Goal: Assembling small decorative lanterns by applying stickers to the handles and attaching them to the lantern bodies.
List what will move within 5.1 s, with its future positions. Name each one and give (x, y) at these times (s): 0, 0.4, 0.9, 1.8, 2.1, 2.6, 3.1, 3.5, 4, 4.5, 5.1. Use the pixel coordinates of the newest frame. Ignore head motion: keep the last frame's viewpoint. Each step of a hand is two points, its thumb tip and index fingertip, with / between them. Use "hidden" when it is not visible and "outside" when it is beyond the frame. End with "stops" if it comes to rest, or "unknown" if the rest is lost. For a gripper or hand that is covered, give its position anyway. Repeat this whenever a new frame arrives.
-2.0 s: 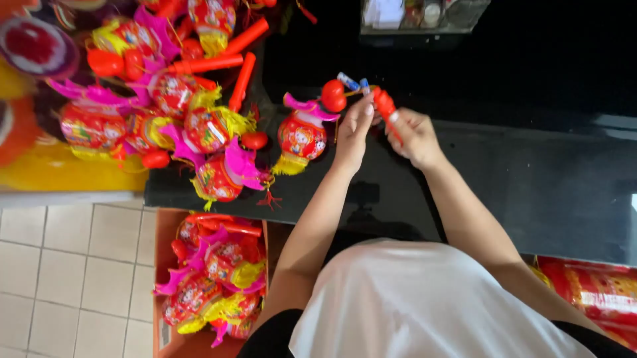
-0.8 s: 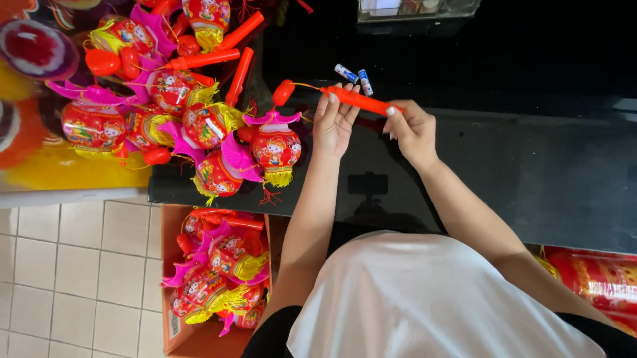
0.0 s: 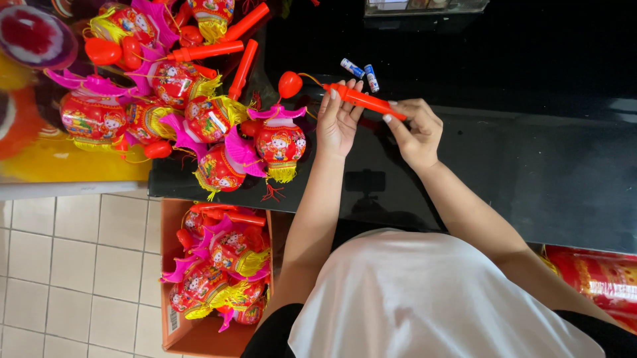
red plastic handle tube: (376, 104) (367, 108) (377, 98) (343, 111) (350, 112) (352, 112) (356, 112) (360, 116) (354, 111) (357, 107) (365, 109)
blue and white battery: (352, 68) (352, 68) (352, 68) (347, 65) (351, 50) hidden hidden hidden hidden hidden hidden
blue and white battery: (371, 78) (371, 78) (371, 78) (371, 78) (371, 78) (371, 78) (368, 70) (382, 81) (356, 85) (357, 79) hidden
left hand: (334, 92)/(342, 82) (330, 93)/(340, 83) (321, 91)/(332, 87) (337, 95)/(336, 101) (347, 98)/(337, 103) (349, 101)/(340, 104) (356, 107)/(342, 106) (363, 111)/(343, 109) (351, 106)/(336, 108) (341, 90)/(343, 96) (334, 80)/(340, 73)
right hand: (387, 115)/(391, 104) (375, 125)/(371, 120) (389, 113)/(391, 102) (346, 70)/(338, 47) (348, 44)/(347, 31) (359, 65)/(354, 53) (371, 78)/(364, 69) (383, 83)/(389, 64) (361, 101)/(360, 76) (358, 122)/(365, 83) (364, 117)/(362, 95)

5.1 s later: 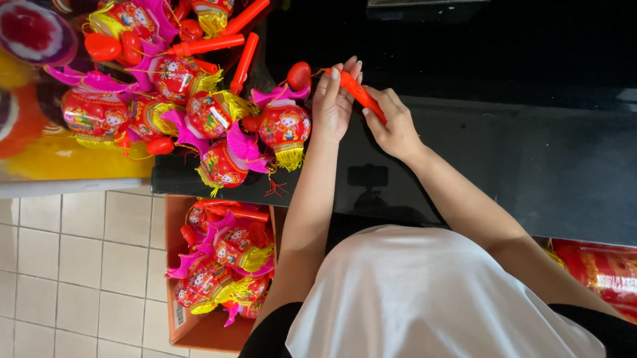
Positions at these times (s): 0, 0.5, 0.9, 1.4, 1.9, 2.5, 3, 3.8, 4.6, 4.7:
red lantern with pink roof and yellow fringe: (284, 125) (284, 125) (284, 125) (284, 125) (284, 125) (284, 125) (284, 125) (284, 125) (320, 86) (326, 90)
red plastic handle tube: (367, 101) (369, 97) (377, 99) (377, 100) (374, 100) (370, 97) (366, 99) (374, 106) (392, 115) (398, 107)
left hand: (336, 72)/(342, 66) (347, 77)/(346, 60) (351, 82)/(346, 70) (354, 84)/(351, 67) (356, 83)/(355, 69) (356, 83)/(352, 67) (355, 84)/(351, 70) (359, 87)/(360, 66) (347, 96)/(298, 69) (342, 88)/(309, 74)
right hand: (367, 110)/(364, 87) (372, 103)/(370, 85) (368, 104)/(373, 92) (368, 103)/(373, 96) (371, 103)/(369, 101) (372, 101)/(368, 97) (369, 103)/(369, 102) (377, 96)/(372, 109) (386, 98)/(385, 96) (396, 88)/(397, 87)

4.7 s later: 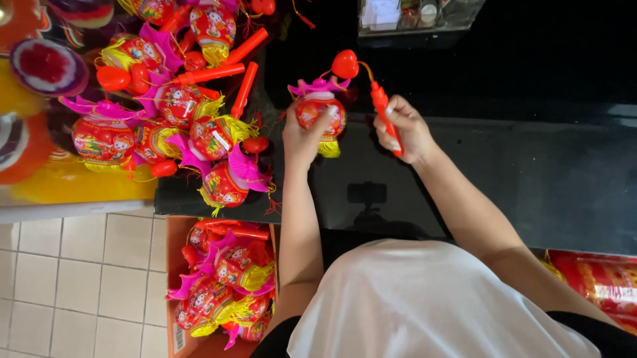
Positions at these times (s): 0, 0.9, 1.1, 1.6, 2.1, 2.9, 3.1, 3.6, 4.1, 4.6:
red lantern with pink roof and yellow fringe: (320, 115) (325, 125) (326, 126) (333, 125) (340, 142) (346, 171) (332, 150) (308, 138) (296, 132) (296, 132)
red plastic handle tube: (390, 127) (391, 127) (391, 128) (389, 134) (382, 142) (393, 140) (386, 150) (388, 135) (391, 131) (386, 117)
left hand: (337, 112)/(306, 98) (312, 135)/(312, 108) (317, 138)/(312, 108) (315, 130)/(322, 114) (354, 179)/(332, 124) (342, 183)/(340, 171) (357, 187)/(329, 136) (329, 140)/(290, 142) (382, 110)/(388, 99) (363, 105)/(368, 91)
right hand: (387, 110)/(388, 109) (386, 109)/(392, 108) (388, 108)/(393, 110) (382, 110)/(385, 114) (383, 135)/(383, 124) (400, 172)/(396, 174) (383, 153)/(390, 132) (383, 109)/(371, 119) (385, 117)/(378, 122) (387, 121)/(385, 113)

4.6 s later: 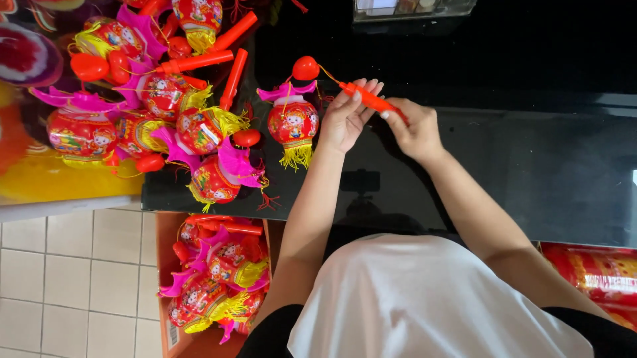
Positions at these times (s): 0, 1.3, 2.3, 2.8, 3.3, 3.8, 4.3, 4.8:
red plastic handle tube: (383, 106) (377, 107) (375, 106) (361, 123) (355, 58) (346, 105) (366, 37) (403, 102)
blue and white battery: hidden hidden hidden hidden (343, 110) (349, 90) (355, 70) (361, 47)
blue and white battery: hidden hidden hidden (343, 100) (352, 116) (358, 96) (364, 74) (371, 49)
left hand: (359, 94)/(364, 79) (340, 93)/(346, 78) (342, 82)/(353, 74) (329, 73)/(344, 70) (338, 82)/(365, 73) (324, 83)/(339, 74) (327, 89)/(341, 83) (339, 92)/(345, 85)
right hand: (384, 112)/(383, 103) (384, 115)/(389, 113) (378, 115)/(387, 111) (373, 130)/(369, 129) (348, 28)/(358, 39) (340, 115)/(344, 92) (370, 48)/(378, 31) (410, 113)/(410, 95)

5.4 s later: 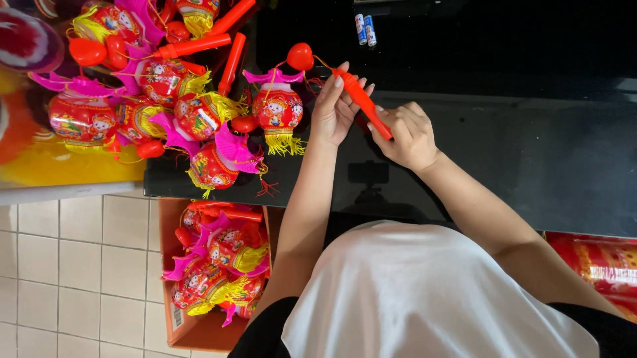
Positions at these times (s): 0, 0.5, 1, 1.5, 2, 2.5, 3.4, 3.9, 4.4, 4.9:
red plastic handle tube: (372, 113) (377, 111) (378, 107) (382, 112) (382, 103) (378, 103) (386, 100) (391, 92) stops
left hand: (341, 81)/(347, 66) (349, 83)/(350, 64) (344, 84)/(348, 67) (348, 88)/(352, 66) (351, 85)/(351, 64) (347, 82)/(346, 62) (348, 81)/(346, 63) (352, 80)/(348, 62) (360, 81)/(354, 67) (367, 74)/(359, 62)
right hand: (371, 121)/(383, 115) (372, 120)/(389, 108) (375, 118)/(385, 107) (390, 102)/(390, 133) (384, 106)/(384, 111) (387, 107)/(388, 89) (382, 108)/(392, 97) (390, 102)/(403, 85) (406, 86)/(406, 109) (389, 95)/(396, 82)

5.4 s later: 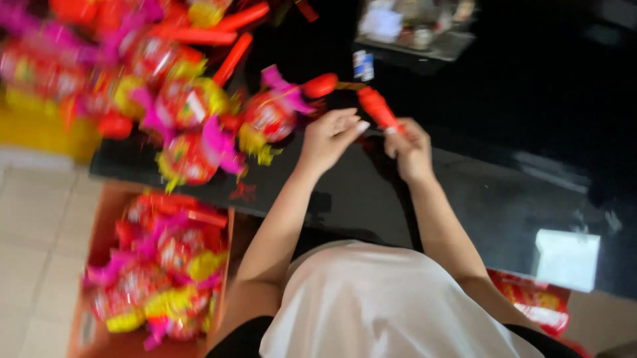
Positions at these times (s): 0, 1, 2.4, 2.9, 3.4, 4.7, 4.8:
red lantern with pink roof and yellow fringe: (270, 115) (106, 258) (142, 227) stops
red plastic handle tube: (386, 119) (152, 213) hidden hidden hidden hidden hidden
red lantern with pink roof and yellow fringe: (191, 158) (191, 158) (185, 158) (355, 97) (353, 126) (358, 126) (352, 125)
left hand: (363, 129)/(355, 111) (91, 253)/(59, 270) (215, 186)/(141, 150) (327, 103)/(336, 76) (344, 143)/(349, 116) (362, 159)/(351, 114) (356, 149)/(342, 112)
right hand: (390, 130)/(385, 129) (175, 220)/(147, 202) (405, 164)/(400, 154) (393, 137)/(390, 100) (404, 118)/(387, 111) (350, 155)/(373, 105) (357, 151)/(373, 114)

